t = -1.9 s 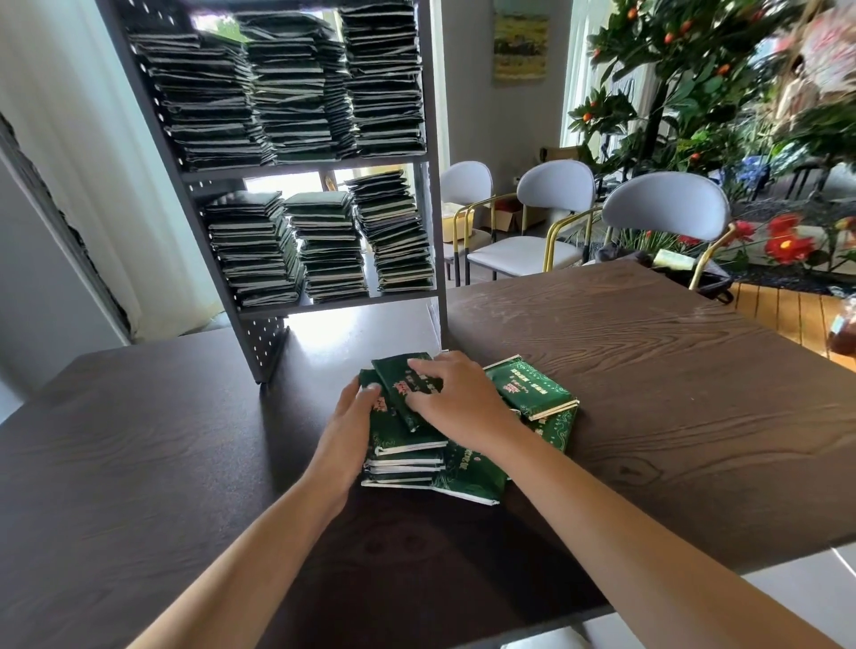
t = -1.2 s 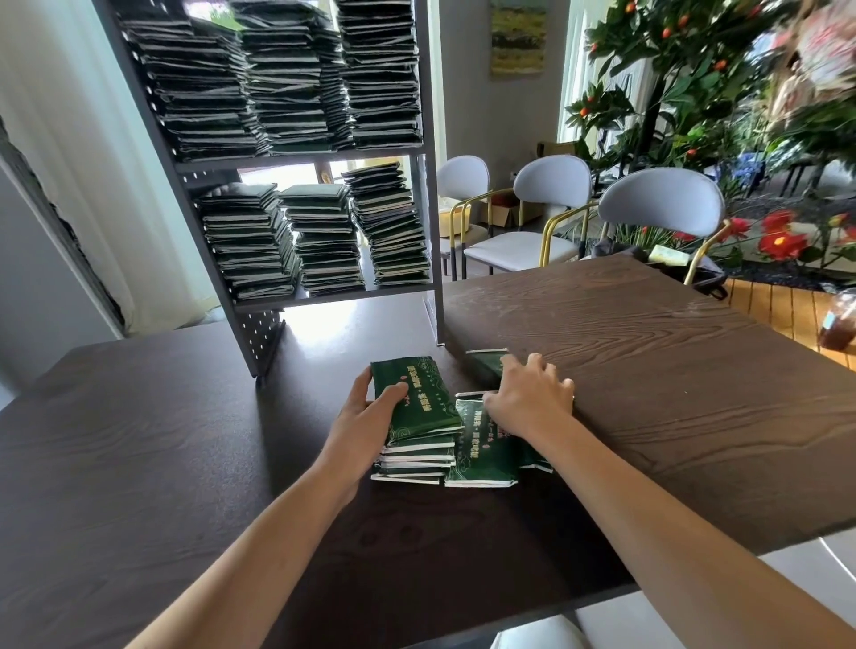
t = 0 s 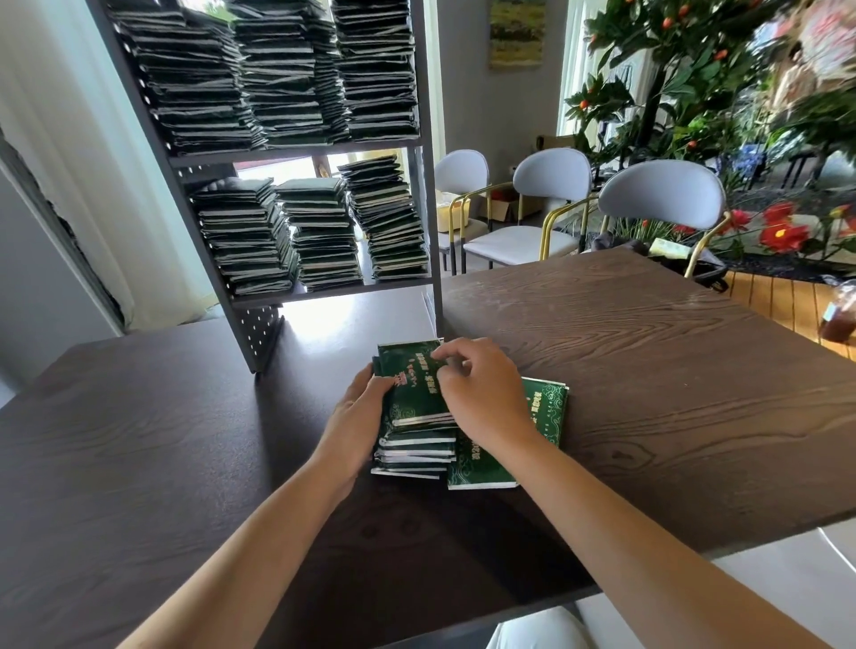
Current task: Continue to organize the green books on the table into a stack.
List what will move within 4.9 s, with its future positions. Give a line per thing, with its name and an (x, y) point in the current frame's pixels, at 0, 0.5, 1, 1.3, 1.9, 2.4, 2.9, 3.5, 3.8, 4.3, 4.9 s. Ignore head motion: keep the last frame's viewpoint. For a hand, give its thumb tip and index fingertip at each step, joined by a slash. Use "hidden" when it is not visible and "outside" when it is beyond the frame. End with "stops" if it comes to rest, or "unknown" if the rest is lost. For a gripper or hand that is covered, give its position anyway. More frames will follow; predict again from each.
green book with gold lettering: (480, 463) (489, 460) (487, 441) (504, 407) (474, 352) (472, 328) (456, 354) (422, 386) stops
green book with gold lettering: hidden hidden hidden (491, 434) (491, 434) (491, 434) (491, 434) (494, 423) (494, 425) (478, 340) (423, 335)
left hand: (392, 379)/(406, 369) (397, 374)/(406, 343) (406, 378)/(399, 348) (407, 377)/(399, 348) (404, 380)/(399, 350) (403, 384)/(396, 353) (398, 367)/(405, 353) (415, 385)/(388, 339) (410, 382)/(393, 343) stops
right hand: (444, 368)/(426, 358) (461, 425)/(477, 393) (493, 398)/(470, 370) (514, 363)/(481, 353) (489, 326)/(479, 323) (474, 316)/(482, 296) (451, 332)/(460, 327) (476, 391)/(487, 377) (485, 408)/(488, 372) (484, 324)/(485, 298) (419, 335)/(417, 328)

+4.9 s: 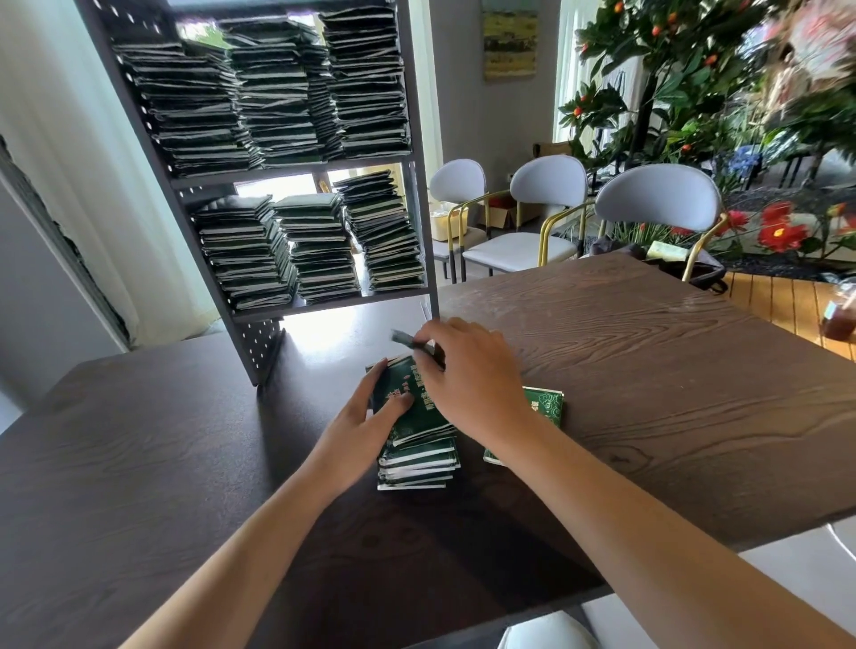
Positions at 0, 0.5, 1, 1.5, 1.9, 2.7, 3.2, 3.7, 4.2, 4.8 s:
green book with gold lettering: (416, 345) (412, 388) (419, 390) (429, 390) (429, 390) (429, 390) hidden hidden hidden hidden
green book with gold lettering: (538, 412) (538, 412) (538, 412) (522, 448) (509, 450) (477, 395) (433, 403) (428, 388) (408, 389) (400, 396)
left hand: (413, 390)/(391, 353) (405, 396)/(407, 383) (412, 391)/(404, 363) (392, 394)/(400, 355) (403, 373)/(408, 358) (407, 390)/(399, 354) (408, 390)/(401, 355) (412, 388)/(404, 359) (401, 388)/(400, 373) (395, 396)/(412, 402)
right hand: (414, 345)/(413, 337) (414, 380)/(400, 354) (420, 364)/(437, 347) (490, 413)/(510, 389) (485, 418)/(495, 380) (461, 363)/(447, 331) (397, 338)/(407, 300) (435, 352)/(433, 310) (432, 361)/(410, 380) (419, 381)/(402, 392)

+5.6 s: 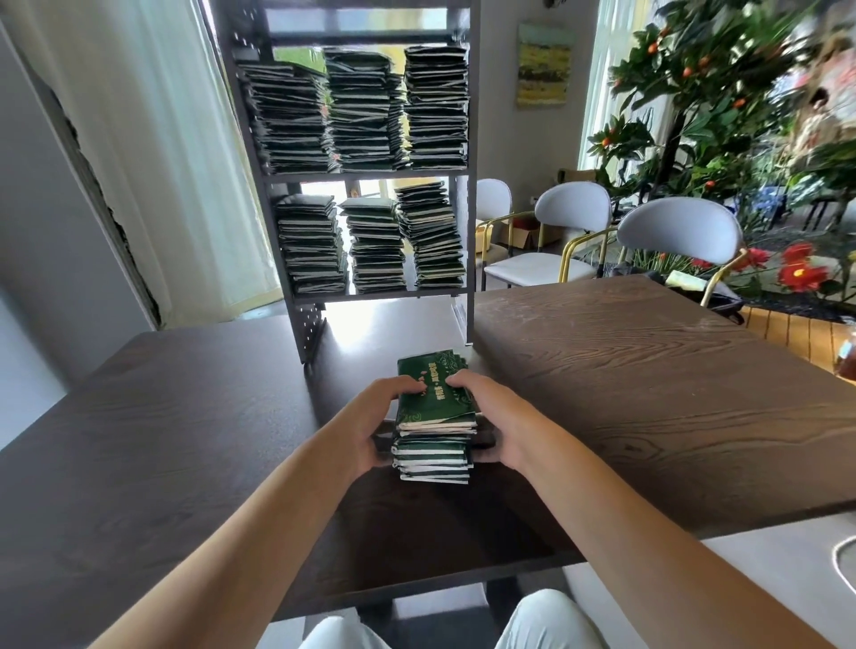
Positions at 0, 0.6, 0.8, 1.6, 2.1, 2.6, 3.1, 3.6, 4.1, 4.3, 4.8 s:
stack of green books: (435, 418) (513, 359) (519, 335) (361, 131) outside outside outside outside outside outside outside
green book with gold lettering: (433, 385) (514, 334) (519, 317) (360, 113) outside outside outside outside outside outside outside
left hand: (430, 390)/(421, 400) (506, 340)/(510, 350) (510, 320)/(515, 325) (340, 95)/(358, 148) outside outside outside outside outside outside outside
right hand: (445, 381)/(443, 396) (525, 332)/(522, 339) (533, 313)/(528, 317) (371, 99)/(373, 112) outside outside outside outside outside outside outside

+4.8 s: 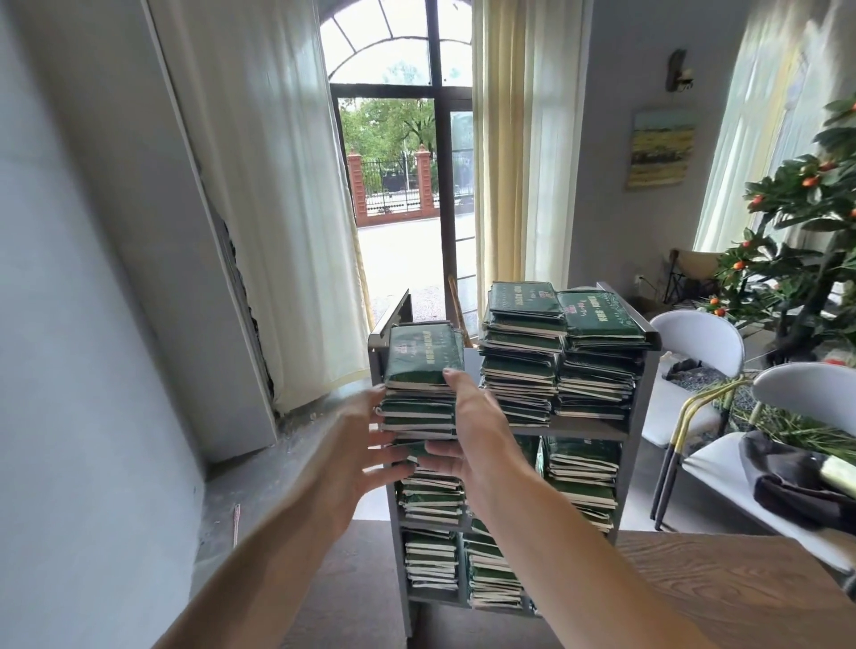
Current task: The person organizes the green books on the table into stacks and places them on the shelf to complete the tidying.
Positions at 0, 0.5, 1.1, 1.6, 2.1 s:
stack of green books: (421, 379) (434, 365) (432, 357) stops
green book with gold lettering: (424, 353) (434, 336) (434, 328) stops
left hand: (387, 393)/(413, 410) (402, 395)/(416, 400) (413, 388)/(427, 396) (412, 391)/(427, 396) (412, 397)/(422, 398)
right hand: (447, 374)/(439, 392) (430, 400)/(457, 382) (429, 393)/(436, 378) (424, 395)/(449, 371) (434, 404)/(443, 386)

